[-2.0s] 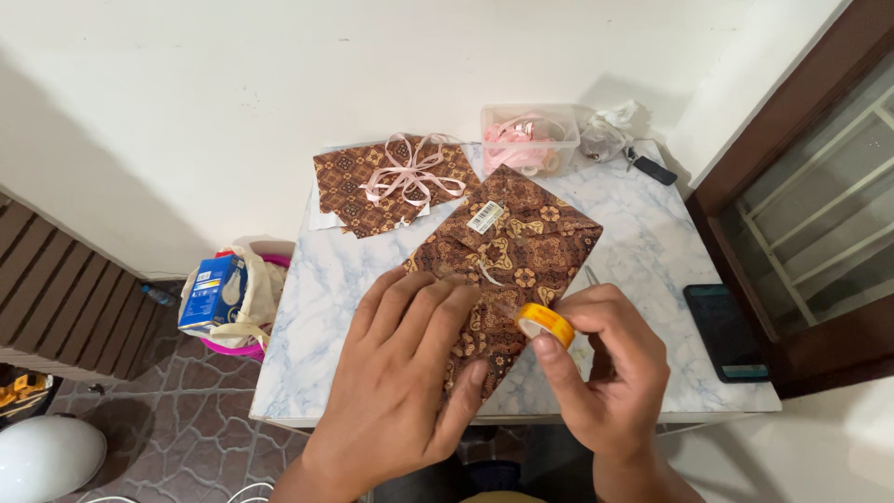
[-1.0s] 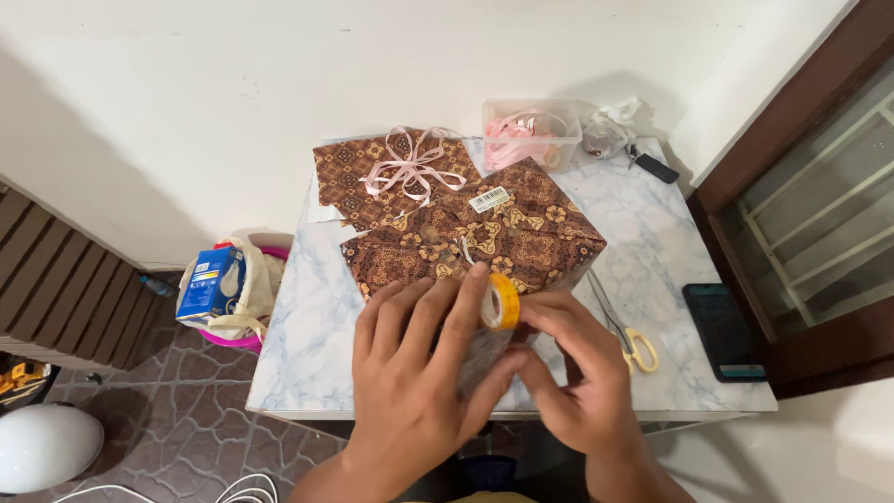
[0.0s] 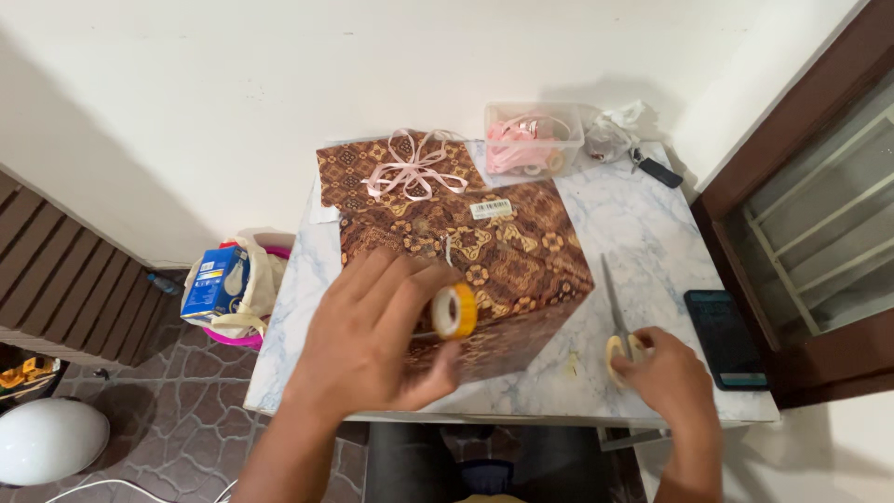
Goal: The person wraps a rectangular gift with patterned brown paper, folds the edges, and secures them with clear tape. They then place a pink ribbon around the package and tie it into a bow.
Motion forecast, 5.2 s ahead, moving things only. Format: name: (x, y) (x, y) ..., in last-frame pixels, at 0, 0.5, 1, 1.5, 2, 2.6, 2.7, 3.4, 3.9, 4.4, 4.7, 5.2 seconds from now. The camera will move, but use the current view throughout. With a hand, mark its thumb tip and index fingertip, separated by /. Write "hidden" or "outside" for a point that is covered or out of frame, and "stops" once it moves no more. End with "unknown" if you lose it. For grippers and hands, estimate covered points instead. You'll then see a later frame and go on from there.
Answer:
yellow tape roll: (454, 310) (451, 332) (451, 337) (447, 341) (437, 362) (434, 355) (435, 348) (437, 348) (433, 343) (457, 352) (498, 376) (630, 292)
scissors with pale yellow handles: (619, 324) (647, 302) (597, 293) (591, 300) (660, 265) (588, 338) stops
left hand: (453, 336)/(441, 270) (457, 347)/(434, 293) (459, 362)/(438, 299) (456, 366)/(434, 301) (448, 384)/(425, 314) (443, 370)/(421, 311) (440, 368)/(421, 310) (444, 372)/(425, 308) (440, 367)/(425, 302) (467, 370)/(441, 316) (503, 395)/(485, 352) (375, 298)/(324, 230)
right hand: (614, 360)/(636, 338) (667, 341)/(662, 267) (641, 336)/(591, 260) (637, 343)/(580, 273) (657, 317)/(669, 262) (591, 336)/(597, 317) (584, 317)/(585, 289) (499, 307)/(524, 241) (498, 306)/(519, 230) (537, 321)/(559, 283) (503, 431)/(520, 337) (620, 315)/(643, 278)

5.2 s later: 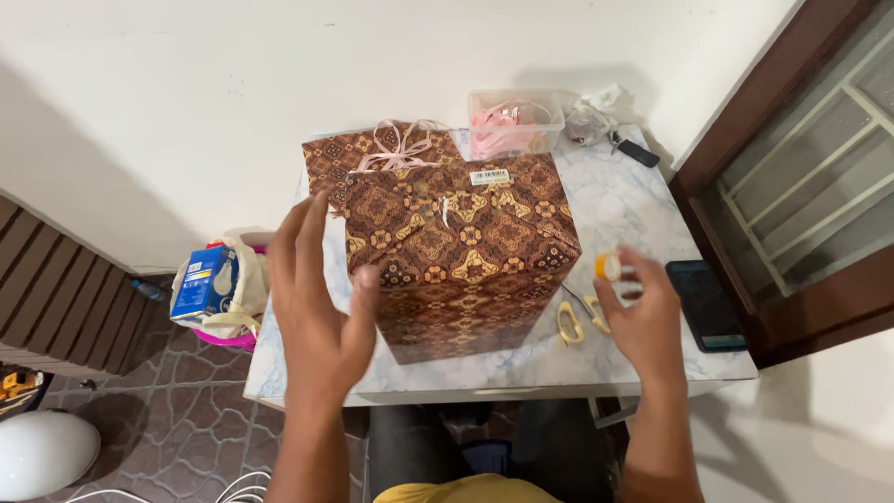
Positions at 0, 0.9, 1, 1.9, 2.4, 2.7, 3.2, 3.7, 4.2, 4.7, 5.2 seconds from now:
box wrapped in brown patterned paper: (461, 251) (475, 298) (480, 308) (475, 281) (472, 278) (473, 277) (480, 279) (475, 277) (477, 274) stops
yellow tape roll: (608, 267) hidden hidden (619, 291) stops
scissors with pale yellow handles: (577, 303) (577, 303) (577, 303) (577, 303) (568, 288) (571, 282) (580, 278) stops
left hand: (370, 264)/(319, 203) (359, 391)/(347, 292) (371, 401)/(354, 305) (459, 392)/(399, 322) (429, 367)/(397, 322) (427, 368)/(398, 323) (433, 367)/(406, 322) (456, 367)/(429, 325) (470, 372)/(468, 337) (479, 370)/(477, 338) (431, 353)/(428, 316)
right hand: (599, 288)/(619, 253) (601, 374)/(582, 297) (598, 378)/(590, 307) (562, 364)/(570, 303) (561, 326)/(560, 304) (560, 318)/(570, 296) (565, 326)/(566, 295) (522, 342)/(517, 318) (491, 367)/(493, 338) (489, 366)/(490, 336) (536, 344)/(536, 322)

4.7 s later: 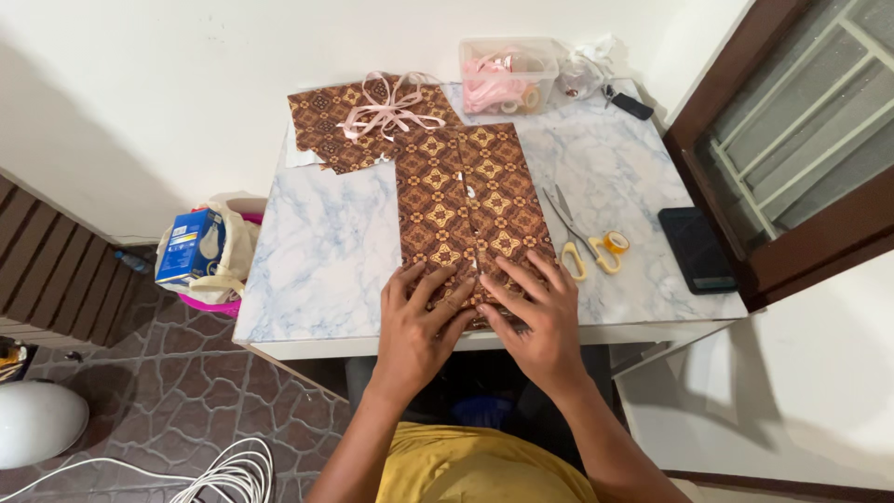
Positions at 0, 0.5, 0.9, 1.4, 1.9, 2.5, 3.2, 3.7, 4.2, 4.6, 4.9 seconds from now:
long pink ribbon: (390, 110) (390, 110) (390, 110) (390, 110) (383, 101) (451, 225) (443, 346) (540, 356) (485, 356) (483, 381) (513, 343)
left hand: (472, 314)/(470, 281) (423, 294)/(419, 258) (398, 222)/(398, 215) (389, 183)/(390, 170) (385, 134)/(383, 132) (512, 327)/(513, 305) (508, 423)/(511, 403) (457, 393)/(456, 387) (438, 392)/(445, 388) (476, 384)/(467, 386) (433, 377)/(428, 377)
right hand: (481, 309)/(483, 279) (529, 283)/(528, 262) (501, 286)/(499, 264) (492, 239)/(486, 225) (485, 229)/(479, 217) (517, 324)/(520, 281) (506, 440)/(495, 402) (748, 296)/(733, 300) (651, 299)/(653, 272) (506, 394)/(505, 392) (690, 291)/(654, 309)

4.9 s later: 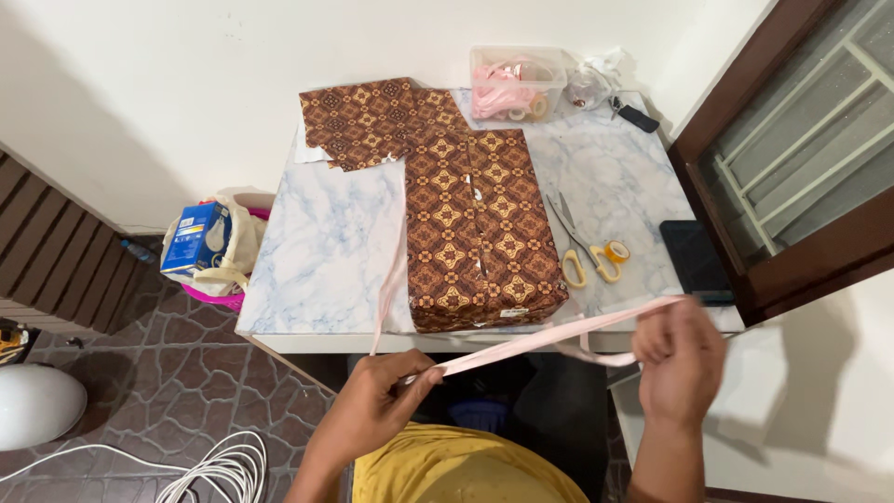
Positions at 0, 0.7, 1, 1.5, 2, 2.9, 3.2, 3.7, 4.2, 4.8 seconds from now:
long pink ribbon: (517, 345) (497, 347) (499, 281) (488, 283) (486, 272) (491, 267) (504, 265) (514, 259) (495, 312) (478, 301)
left hand: (437, 375)/(432, 376) (454, 375)/(452, 386) (431, 315)/(441, 337) (475, 297)/(492, 309) (468, 287)/(489, 307) (448, 295)/(470, 313) (448, 301)/(469, 305) (444, 302)/(463, 313) (446, 291)/(475, 300) (471, 274)/(494, 283)
right hand: (689, 305)/(653, 320) (555, 335)/(544, 343) (607, 276)/(635, 251) (506, 270)/(491, 256) (504, 250)/(491, 247) (526, 235)/(524, 228) (558, 221)/(551, 220) (582, 209)/(569, 210) (505, 281)/(497, 277) (491, 283)/(489, 264)

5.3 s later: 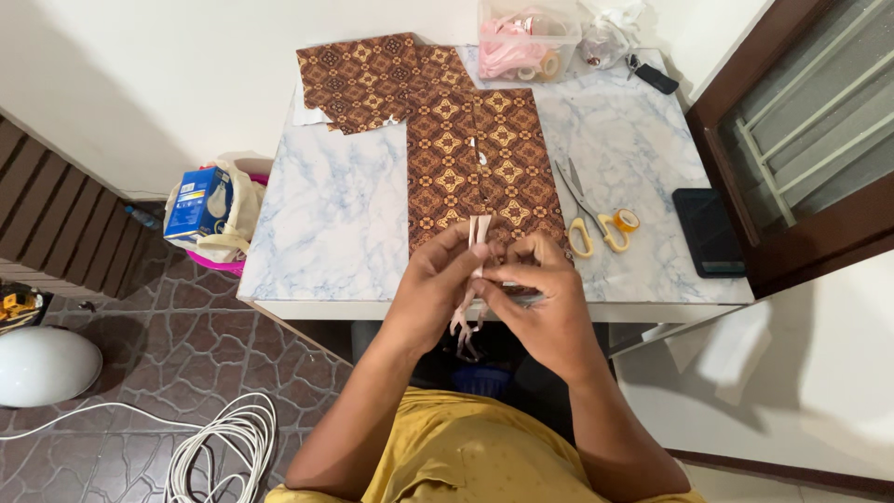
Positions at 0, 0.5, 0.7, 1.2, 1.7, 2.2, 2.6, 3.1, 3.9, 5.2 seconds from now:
long pink ribbon: (474, 279) (535, 323) (533, 335) (489, 339) (440, 307) (537, 333) (602, 310) (540, 238) (533, 232) (528, 235)
left hand: (479, 245)/(493, 226) (518, 398)/(505, 413) (478, 405)/(476, 410) (470, 349)/(496, 351) (455, 322)/(466, 355) (511, 394)/(500, 405) (469, 331)/(470, 315) (455, 287)/(461, 255) (471, 283)/(468, 253) (468, 283)/(465, 250)
right hand: (479, 290)/(482, 269) (552, 273)/(517, 284) (616, 232)/(594, 265) (506, 336)/(486, 355) (485, 386)/(467, 378) (589, 281)/(579, 312) (763, 288)/(733, 271) (522, 272)/(535, 245) (502, 275)/(523, 243) (500, 287)/(513, 247)

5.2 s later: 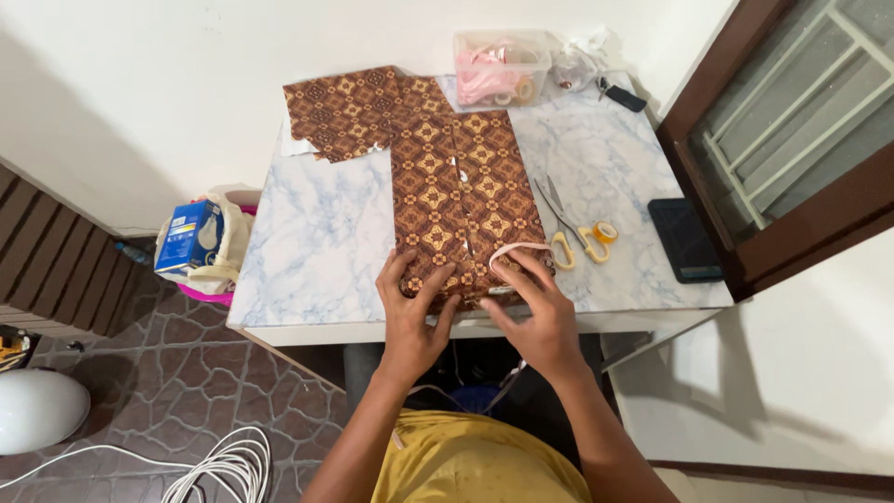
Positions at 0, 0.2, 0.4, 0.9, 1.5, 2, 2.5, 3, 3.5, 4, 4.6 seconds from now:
box wrapped in brown patterned paper: (465, 211) (466, 212) (467, 209) (468, 217) (468, 217) (468, 217) (468, 217) (468, 217) (468, 217) (444, 214) (452, 227)
long pink ribbon: (510, 250) (511, 250) (511, 249) (513, 287) (502, 318) (478, 280) (519, 331) (509, 331) (503, 302) (495, 355) (473, 407)
left hand: (456, 299)/(450, 268) (459, 301)/(452, 269) (469, 301)/(450, 266) (473, 324)/(440, 266) (432, 350)/(440, 346) (318, 301)/(312, 286) (512, 340)/(520, 331) (482, 336)/(479, 340) (403, 310)/(400, 314) (394, 306)/(356, 254) (485, 351)/(454, 276)
right hand: (487, 301)/(497, 262) (483, 298)/(497, 263) (484, 295)/(497, 261) (511, 310)/(512, 291) (593, 298)/(580, 290) (628, 269)/(619, 266) (531, 326)/(524, 326) (537, 324)/(538, 332) (568, 295)/(566, 301) (519, 344)/(517, 350) (493, 449)/(498, 446)

